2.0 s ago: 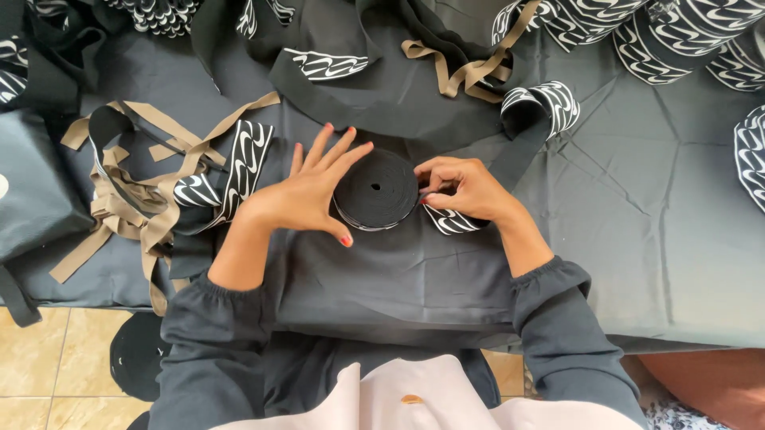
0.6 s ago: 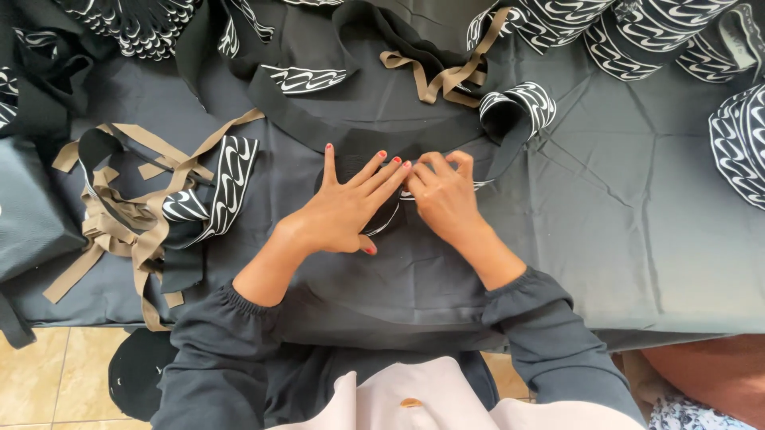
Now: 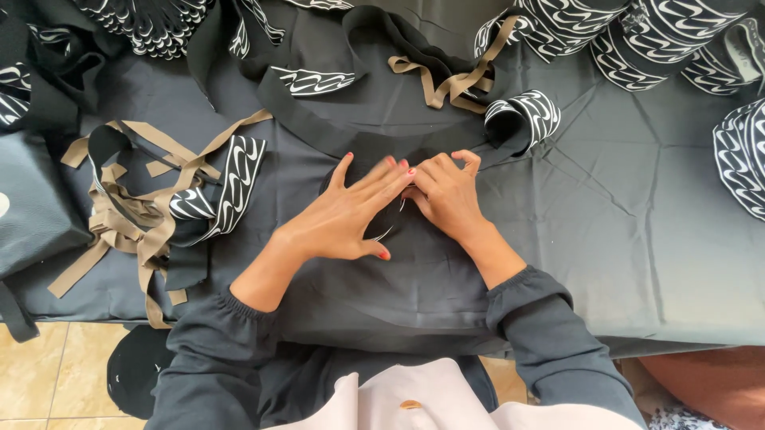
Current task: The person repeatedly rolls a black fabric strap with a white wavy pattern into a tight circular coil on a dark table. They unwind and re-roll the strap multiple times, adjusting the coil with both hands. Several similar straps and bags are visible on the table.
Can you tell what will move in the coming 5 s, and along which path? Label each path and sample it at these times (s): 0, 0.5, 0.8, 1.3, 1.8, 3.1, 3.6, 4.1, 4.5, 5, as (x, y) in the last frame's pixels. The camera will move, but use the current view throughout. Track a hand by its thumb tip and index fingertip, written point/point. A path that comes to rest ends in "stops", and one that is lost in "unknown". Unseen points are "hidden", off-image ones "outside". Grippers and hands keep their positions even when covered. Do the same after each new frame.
left hand: (389, 260)/(411, 171) (368, 254)/(402, 177) (398, 273)/(398, 169) (410, 230)/(378, 166) (373, 262)/(399, 177) (367, 251)/(379, 173) (394, 228)/(382, 189) (385, 224)/(384, 203) (384, 223)/(379, 215) (386, 224)/(382, 210)
right hand: (404, 185)/(414, 181) (411, 183)/(414, 183) (409, 188)/(409, 185) (408, 187)/(407, 185) (400, 190)/(409, 189) (399, 193)/(406, 189) (401, 193)/(401, 187) (474, 173)/(476, 157) (466, 235)/(472, 197) (527, 117)/(538, 107)

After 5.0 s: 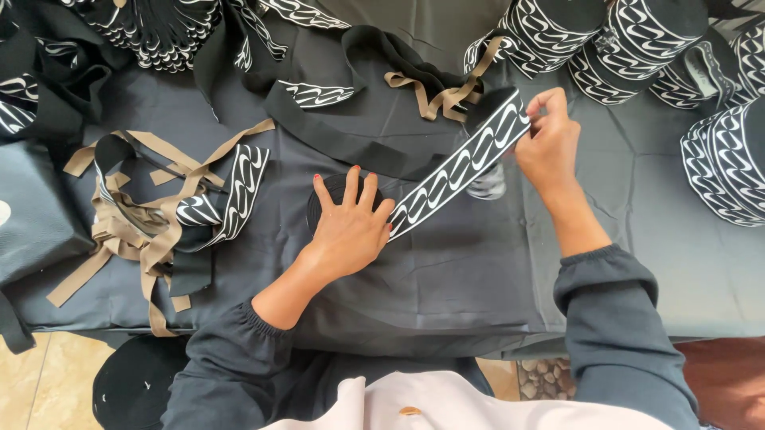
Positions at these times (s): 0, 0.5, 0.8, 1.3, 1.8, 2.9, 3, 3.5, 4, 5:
left hand: (385, 226)/(381, 213) (389, 225)/(381, 209) (389, 226)/(380, 208) (386, 226)/(383, 202) (378, 235)/(397, 184) (383, 256)/(395, 170) (385, 263)/(397, 170) (400, 250)/(362, 163) (360, 259)/(394, 167) (410, 225)/(366, 158)
right hand: (515, 125)/(525, 115) (641, 42)/(599, 39) (762, 50)/(759, 31) (663, 67)/(678, 54) (588, 75)/(591, 67) (398, 208)/(403, 206) (393, 203)/(398, 198) (385, 205)/(376, 195) (389, 209)/(385, 188) (393, 205)/(386, 187)

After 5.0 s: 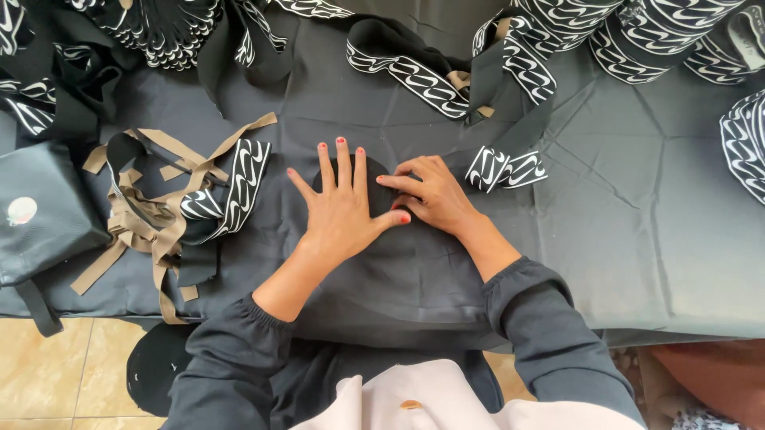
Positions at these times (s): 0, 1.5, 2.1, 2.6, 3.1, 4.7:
black strap coil with white wavy pattern: (353, 195) (353, 180) (342, 175) stops
left hand: (406, 218)/(361, 151) (393, 224)/(391, 154) (362, 215)/(383, 169) stops
right hand: (391, 198)/(383, 179) (406, 179)/(412, 176) (533, 148)/(545, 120) (663, 139)/(667, 131) (510, 161)/(534, 147) unknown

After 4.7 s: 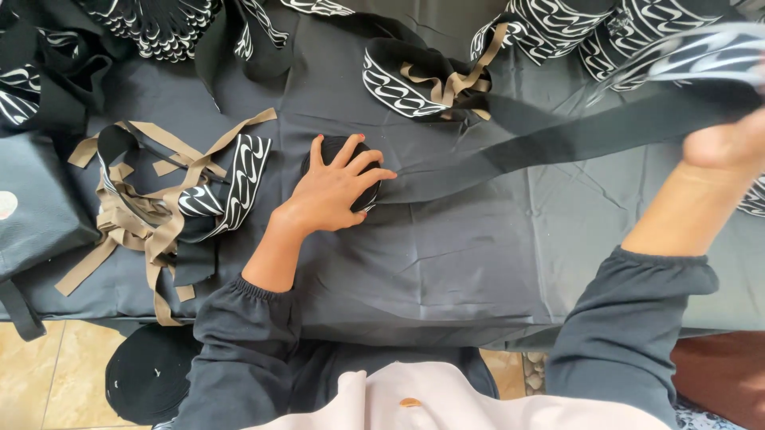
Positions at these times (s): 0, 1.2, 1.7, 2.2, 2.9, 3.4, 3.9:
black strap coil with white wavy pattern: (341, 174) (340, 176) (342, 175) (342, 175) (359, 185) (364, 186) (364, 188)
left hand: (363, 212)/(389, 173) (364, 213)/(391, 175) (365, 213)/(392, 168) (362, 217)/(392, 161) (374, 231)/(410, 175) (402, 237)/(413, 148) (416, 198)/(376, 144)

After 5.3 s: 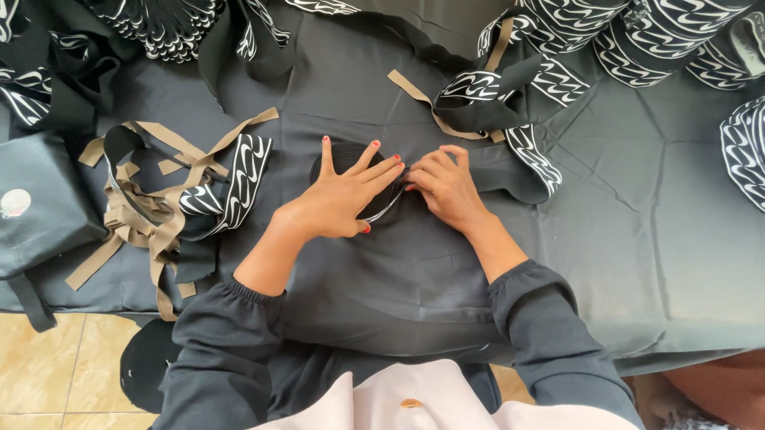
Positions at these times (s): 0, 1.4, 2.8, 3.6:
left hand: (367, 232)/(398, 167) (408, 211)/(381, 142) (406, 200)/(386, 140) (403, 201)/(398, 147)
right hand: (403, 182)/(410, 179) (407, 183)/(406, 180) (413, 170)/(415, 171) (415, 167)/(417, 172)

